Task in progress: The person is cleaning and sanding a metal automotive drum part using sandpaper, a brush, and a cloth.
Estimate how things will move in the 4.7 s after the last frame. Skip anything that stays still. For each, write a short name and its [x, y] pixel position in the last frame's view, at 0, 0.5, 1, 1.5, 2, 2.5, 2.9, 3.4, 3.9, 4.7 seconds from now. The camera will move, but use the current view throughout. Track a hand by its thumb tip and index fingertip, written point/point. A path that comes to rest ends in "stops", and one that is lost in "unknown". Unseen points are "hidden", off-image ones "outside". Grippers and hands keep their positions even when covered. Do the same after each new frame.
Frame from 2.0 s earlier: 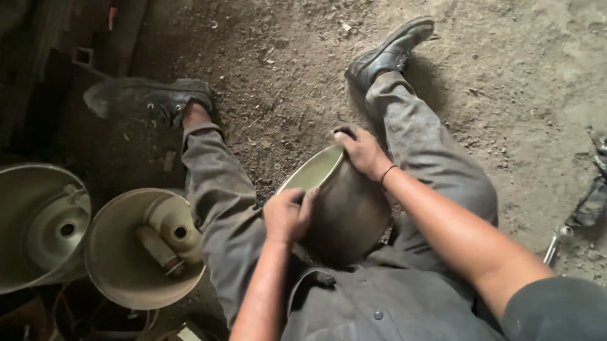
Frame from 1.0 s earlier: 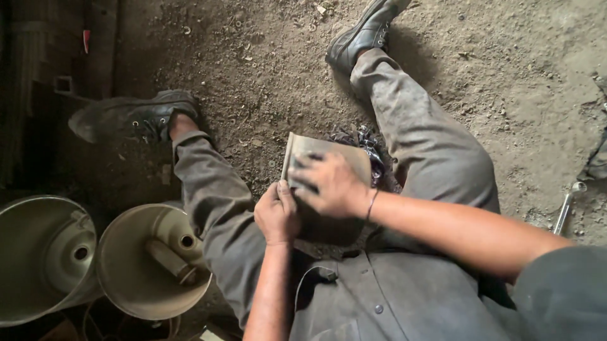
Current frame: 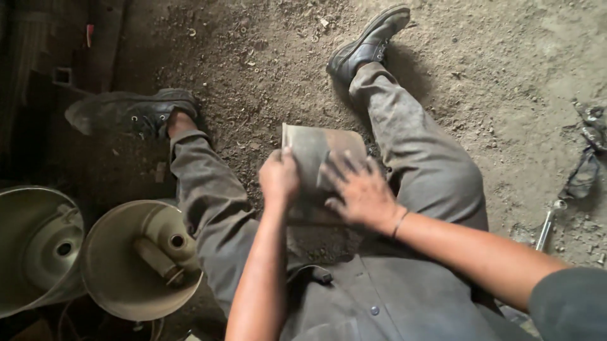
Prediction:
rusty metal drum: [322, 175] [322, 167] [325, 164] [334, 167] [329, 168] [336, 184] [327, 170] [291, 164] stops
sandpaper piece: [328, 174] [345, 162] [351, 167] [359, 173] [354, 175] [351, 146] [348, 122] [312, 176] [317, 166] [307, 124]
left hand: [286, 147]/[290, 157] [291, 127]/[290, 135] [296, 123]/[293, 129] [304, 126]/[299, 136] [303, 130]/[297, 139] [302, 169]/[302, 170] [307, 171]/[309, 182] [254, 149]/[253, 162] [255, 138]/[253, 150] [255, 139]/[254, 149]
right hand: [328, 203]/[324, 166] [332, 194]/[347, 148] [339, 195]/[358, 147] [343, 205]/[361, 155] [340, 216]/[361, 165] [340, 131]/[346, 137] [351, 130]/[346, 128] [314, 218]/[317, 168] [309, 204]/[321, 151] [296, 150]/[315, 104]

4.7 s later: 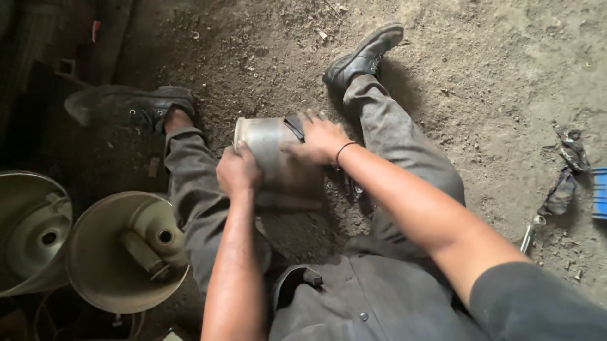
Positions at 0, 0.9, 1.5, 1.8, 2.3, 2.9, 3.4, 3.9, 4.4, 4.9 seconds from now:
rusty metal drum: [281, 164] [282, 164] [280, 166] [281, 163] [280, 162] [280, 169] [280, 167] [289, 183] [302, 185] [295, 181]
sandpaper piece: [295, 128] [295, 141] [298, 125] [304, 173] [300, 179] [271, 160] [274, 154] [290, 138] [333, 128] [323, 169]
left hand: [243, 141]/[241, 151] [245, 144]/[244, 155] [246, 143]/[243, 154] [244, 142]/[244, 149] [245, 137]/[241, 146] [249, 137]/[244, 143] [246, 136]/[243, 141] [253, 173]/[254, 183] [274, 163]/[268, 169] [260, 162]/[251, 161]
right hand: [284, 152]/[303, 109] [284, 172]/[303, 122] [287, 143]/[308, 111] [299, 218]/[312, 159] [301, 229]/[303, 174] [273, 205]/[274, 151] [277, 195]/[282, 143] [280, 157]/[297, 123] [327, 130]/[329, 143] [317, 192]/[320, 156]

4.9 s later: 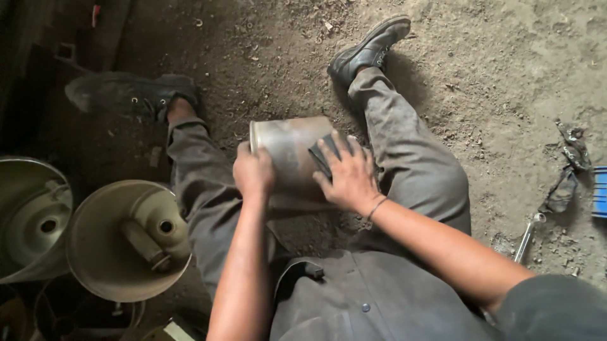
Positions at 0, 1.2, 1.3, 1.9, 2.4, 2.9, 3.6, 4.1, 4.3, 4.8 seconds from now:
sandpaper piece: [323, 153] [305, 140] [314, 165] [301, 147] [287, 146] [290, 137] [314, 179] [324, 164] [311, 127] [314, 126]
left hand: [259, 144]/[251, 143] [260, 127]/[256, 139] [262, 126]/[256, 137] [258, 127]/[254, 138] [257, 129]/[254, 138] [256, 128]/[252, 137] [257, 129]/[252, 137] [253, 129]/[249, 139] stops
right hand: [317, 177]/[321, 141] [290, 187]/[301, 129] [299, 221]/[308, 158] [291, 209]/[294, 143] [285, 182]/[288, 128] [284, 179]/[290, 125] [313, 232]/[311, 177] [309, 209]/[322, 154] [297, 156]/[317, 112] [297, 160]/[321, 112]

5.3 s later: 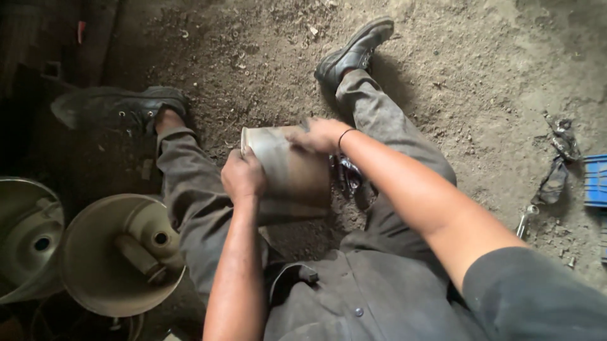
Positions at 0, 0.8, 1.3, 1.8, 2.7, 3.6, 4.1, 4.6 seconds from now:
rusty metal drum: [286, 173] [291, 177] [311, 192] [298, 176] [296, 161] stops
sandpaper piece: [305, 126] [325, 176] [332, 155] [339, 134] [317, 153] [310, 168] [316, 169] [307, 150]
left hand: [247, 148]/[246, 158] [255, 151]/[255, 162] [295, 175]/[286, 181] [266, 172]/[268, 182] [265, 139]/[261, 146] [268, 137]/[265, 146] [268, 136]/[263, 143] [264, 129]/[260, 139]
right hand: [290, 139]/[311, 115] [308, 218]/[327, 160] [337, 138]/[324, 152] [338, 141]/[337, 134] [297, 191]/[303, 142] [297, 206]/[307, 146] [300, 213]/[306, 158] [291, 186]/[304, 134]

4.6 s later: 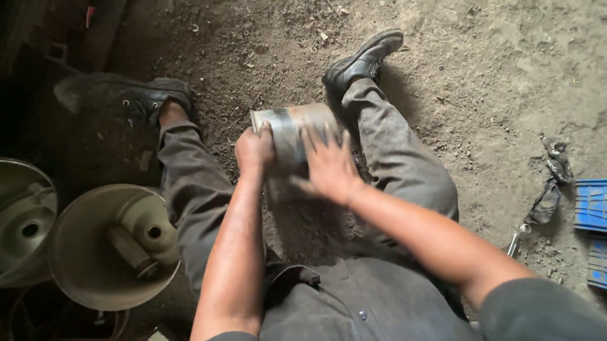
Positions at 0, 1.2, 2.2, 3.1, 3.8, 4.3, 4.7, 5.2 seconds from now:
rusty metal drum: [296, 153] [302, 156] [302, 157] [307, 175] [298, 172] [298, 148] [286, 165] [290, 165]
sandpaper piece: [308, 145] [323, 162] [326, 176] hidden [342, 136] [341, 158] [340, 147] [343, 147]
left hand: [267, 122]/[261, 132] [274, 124]/[266, 133] [274, 123]/[267, 132] [278, 170]/[275, 171] [255, 173]/[260, 185] [262, 140]/[266, 156] [220, 149]/[239, 155] [221, 147]/[233, 154]
right hand: [290, 179]/[306, 129] [302, 208]/[314, 153] [308, 225]/[319, 172] [301, 121]/[316, 135] [348, 119]/[339, 130] [350, 141]/[344, 151] [351, 131]/[338, 143] [357, 139]/[349, 160]

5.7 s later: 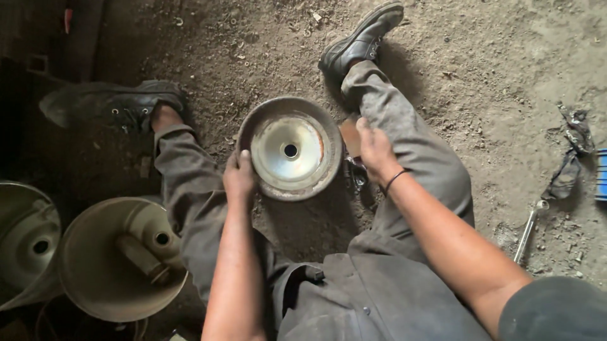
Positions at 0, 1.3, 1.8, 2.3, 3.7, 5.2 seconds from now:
rusty metal drum: [289, 149] [289, 143] [289, 143] [285, 146] [273, 173] [274, 175]
sandpaper piece: [352, 136] [222, 117] [205, 118] [243, 118] [240, 153] [245, 156]
slim metal brush tool: hidden hidden hidden [353, 129] [331, 164] [331, 169]
left hand: [244, 151]/[239, 150] [214, 121]/[222, 121] [203, 124]/[211, 124] [239, 122]/[237, 112] [243, 159]/[230, 156] [246, 160]/[234, 156]
right hand: [362, 121]/[355, 138] [347, 149]/[347, 155] [347, 158]/[351, 162] [349, 144]/[349, 144] [345, 167]/[328, 153] [344, 178]/[328, 163]

